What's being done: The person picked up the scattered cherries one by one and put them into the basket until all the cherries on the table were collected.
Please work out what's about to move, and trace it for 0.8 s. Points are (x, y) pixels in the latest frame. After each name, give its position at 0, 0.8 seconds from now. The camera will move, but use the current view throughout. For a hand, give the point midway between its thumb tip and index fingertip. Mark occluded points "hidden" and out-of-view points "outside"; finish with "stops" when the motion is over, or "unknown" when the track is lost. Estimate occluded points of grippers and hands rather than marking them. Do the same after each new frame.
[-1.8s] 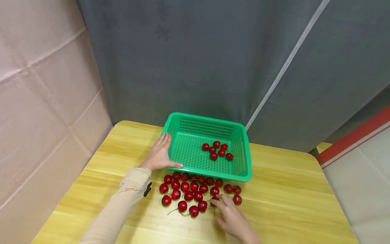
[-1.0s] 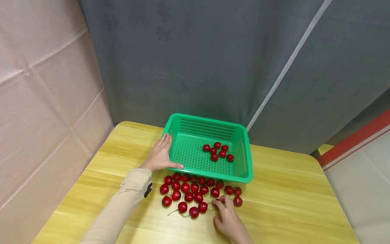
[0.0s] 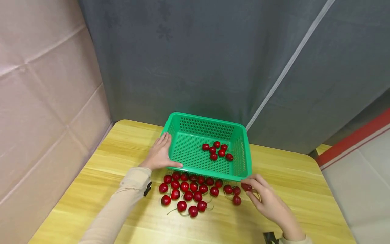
red cherry: (246, 186) (229, 139)
right hand: (244, 190) (227, 141)

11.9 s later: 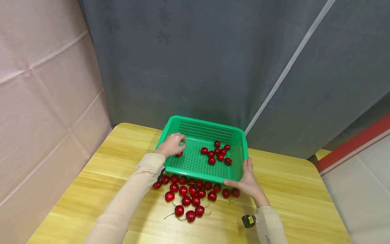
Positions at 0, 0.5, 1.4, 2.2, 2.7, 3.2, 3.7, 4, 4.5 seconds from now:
red cherry: (179, 211) (179, 211) (179, 211) (180, 211) (182, 207) (188, 199) (190, 166) (191, 154) (196, 143)
left hand: (184, 145) (186, 153) (185, 212) (183, 215) (185, 212) (191, 203) (193, 170) (195, 157) (200, 147)

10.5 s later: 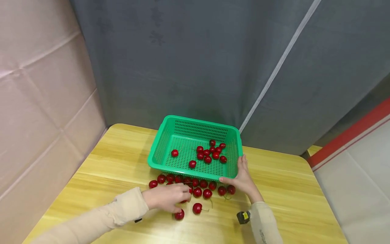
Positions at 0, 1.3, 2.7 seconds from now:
red cherry: (179, 214) (185, 207) (189, 141)
left hand: (184, 208) (187, 212) (190, 144)

